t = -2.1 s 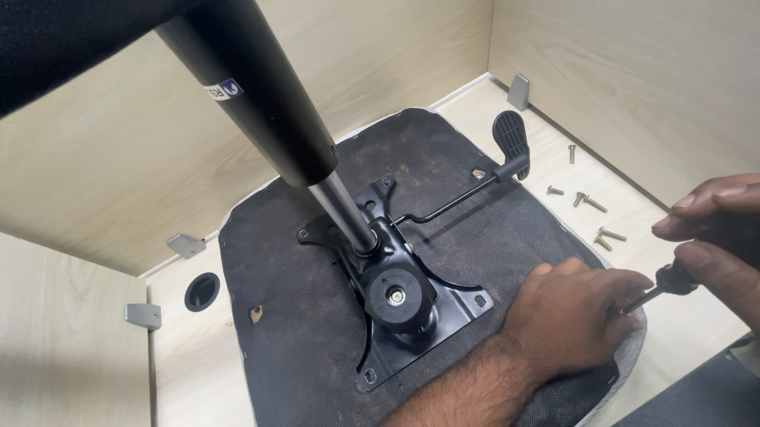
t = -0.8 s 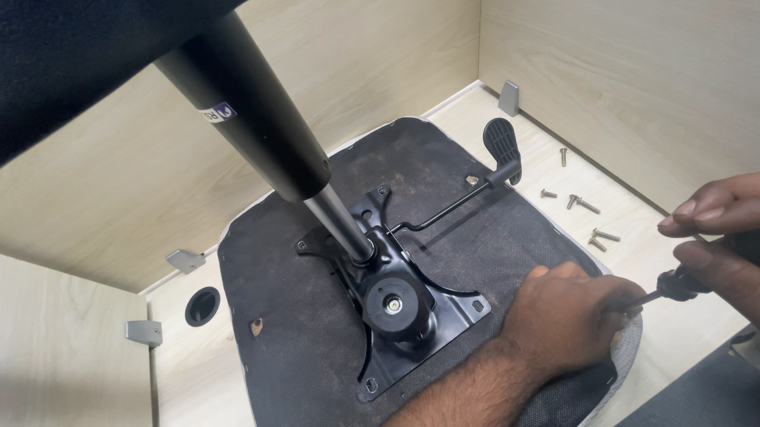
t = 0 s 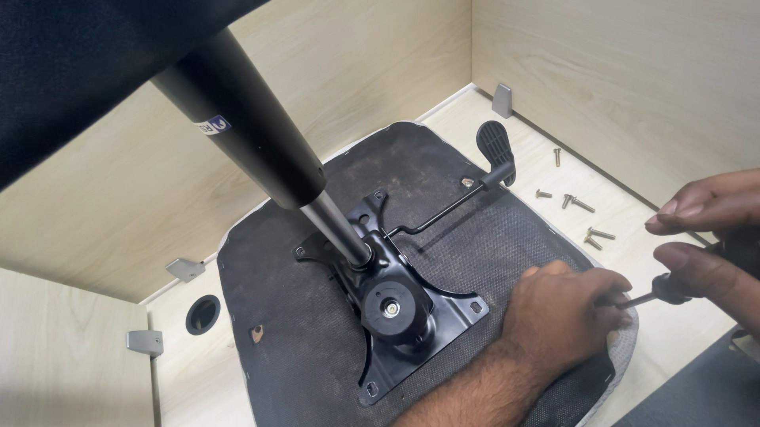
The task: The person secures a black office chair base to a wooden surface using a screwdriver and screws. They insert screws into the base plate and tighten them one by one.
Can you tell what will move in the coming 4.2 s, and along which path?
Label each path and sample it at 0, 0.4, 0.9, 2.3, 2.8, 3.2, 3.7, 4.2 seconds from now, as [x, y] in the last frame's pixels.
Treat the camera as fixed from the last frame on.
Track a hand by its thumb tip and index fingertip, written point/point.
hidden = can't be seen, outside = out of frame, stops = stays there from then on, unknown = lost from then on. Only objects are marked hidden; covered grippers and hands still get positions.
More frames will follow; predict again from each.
left hand: [630, 326]/[626, 293] [625, 321]/[640, 302] [626, 328]/[621, 290] [625, 325]/[631, 296] [621, 325]/[637, 300] [639, 334]/[633, 289] stops

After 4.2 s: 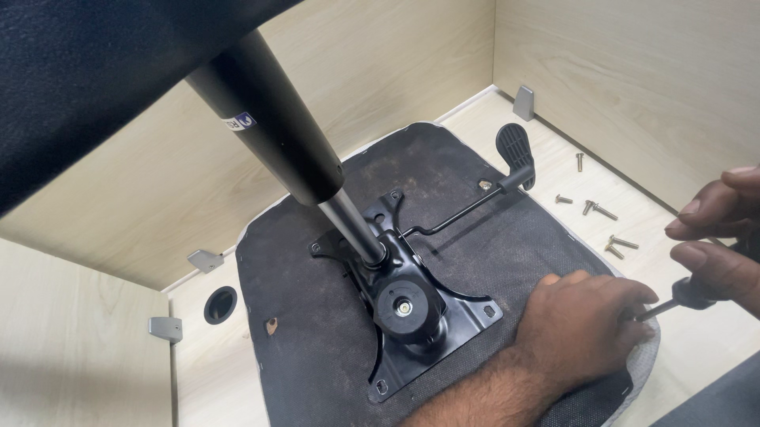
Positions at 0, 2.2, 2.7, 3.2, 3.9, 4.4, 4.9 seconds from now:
black-handled screwdriver: [697, 291] hidden hidden [672, 282] [662, 278] [674, 285] [681, 273]
left hand: [649, 335]/[651, 303] [640, 339]/[655, 313] [647, 342]/[656, 315] [655, 346]/[654, 331] [653, 343]/[659, 323] [662, 342]/[666, 316] [674, 344]/[657, 324]

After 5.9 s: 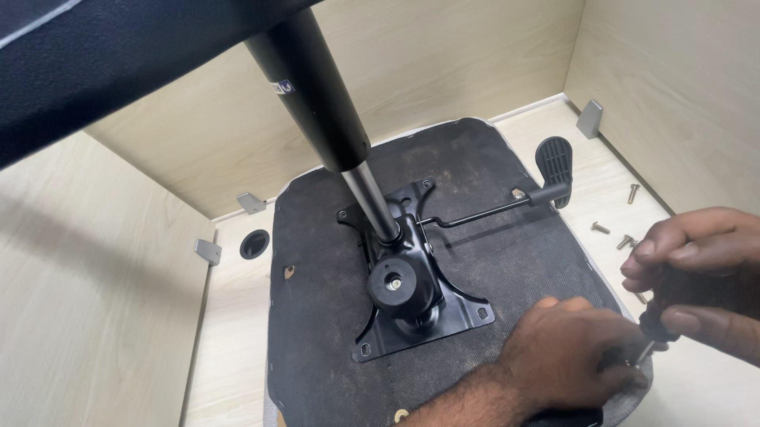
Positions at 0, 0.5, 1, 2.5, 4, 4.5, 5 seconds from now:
black-handled screwdriver: [667, 312] [673, 317] [677, 323] [690, 336] stops
left hand: [646, 389]/[645, 357] [648, 387]/[638, 369] [643, 384]/[660, 368] [648, 397]/[648, 360] stops
right hand: [669, 318]/[666, 256] [673, 320]/[680, 261] [673, 325]/[680, 265] [676, 335]/[676, 261] [685, 331]/[674, 257] [687, 331]/[675, 261] [692, 331]/[682, 264]

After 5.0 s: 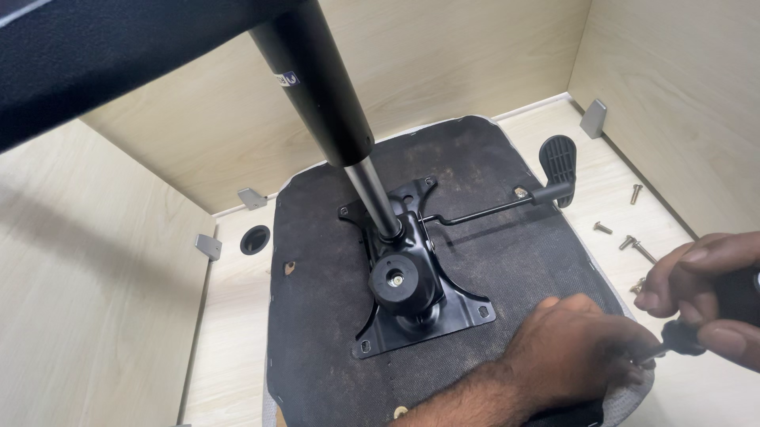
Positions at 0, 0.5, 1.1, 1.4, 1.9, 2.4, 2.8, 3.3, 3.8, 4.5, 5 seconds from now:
black-handled screwdriver: [690, 332] [692, 332] [694, 335] [695, 332] [689, 330] [689, 329] [715, 310] [711, 312] [711, 313] [697, 322] [693, 328]
left hand: [646, 383]/[654, 355] [650, 379]/[660, 355] [643, 385]/[662, 352] [633, 377]/[662, 347] [641, 387]/[651, 358] [637, 375]/[657, 357] [641, 375]/[647, 359] [650, 398]/[643, 360] [651, 391]/[641, 355] [652, 399]/[639, 351] [649, 389]/[646, 358]
right hand: [693, 328]/[684, 261] [695, 325]/[685, 258] [693, 330]/[682, 261] [697, 328]/[685, 260] [691, 326]/[680, 258] [672, 324]/[663, 256] [681, 336]/[665, 262] [683, 339]/[664, 263] [683, 340]/[663, 266] [679, 332]/[659, 260] [686, 331]/[668, 255]

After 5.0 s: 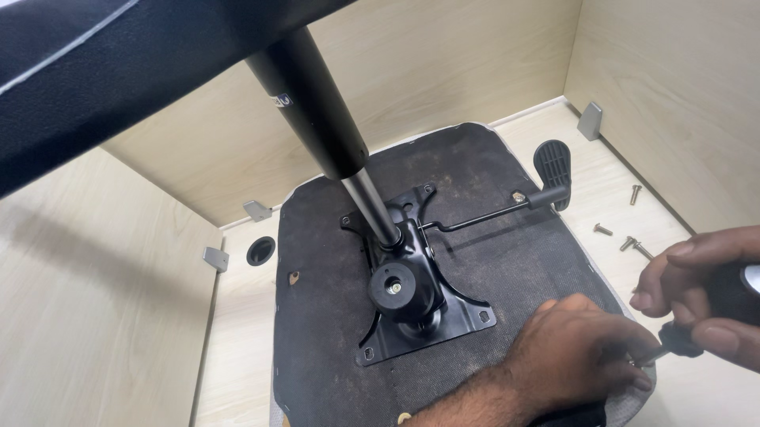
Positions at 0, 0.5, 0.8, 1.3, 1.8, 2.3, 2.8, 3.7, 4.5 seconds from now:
left hand: [652, 393]/[648, 362] [648, 385]/[652, 362] [652, 400]/[643, 357] [654, 394]/[650, 365] [656, 389]/[662, 374] [657, 403]/[648, 362] [646, 384]/[646, 362] [647, 387]/[658, 369] [646, 389]/[659, 368]

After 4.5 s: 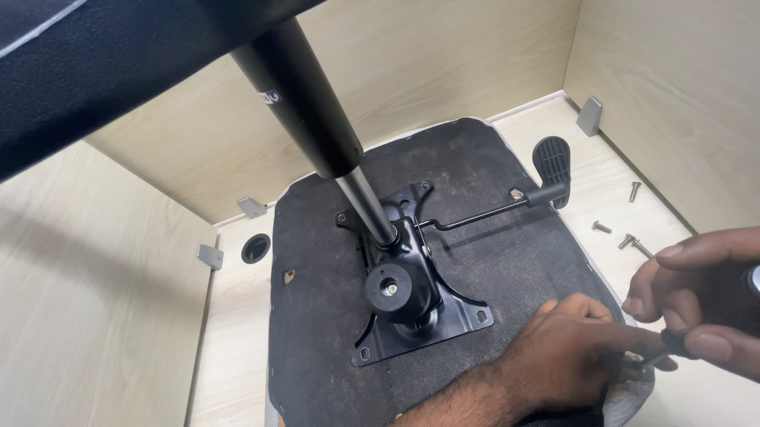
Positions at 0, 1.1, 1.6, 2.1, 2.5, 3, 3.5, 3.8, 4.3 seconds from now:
black-handled screwdriver: [692, 331] [702, 320] [702, 318] [704, 322] [705, 324] [702, 317] [702, 317] [705, 314] [685, 311]
left hand: [645, 387]/[658, 366] [657, 401]/[642, 370] [639, 384]/[643, 364] [647, 405]/[643, 363] [643, 377]/[641, 368] [656, 415]/[635, 369] [649, 395]/[640, 365] [649, 390]/[636, 352] [627, 364]/[631, 344]
right hand: [676, 343]/[652, 262] [666, 344]/[650, 246] [672, 338]/[661, 240] [670, 343]/[652, 240] [674, 345]/[654, 238] [667, 340]/[656, 241] [663, 335]/[653, 243] [672, 333]/[652, 242] [688, 320]/[659, 243]

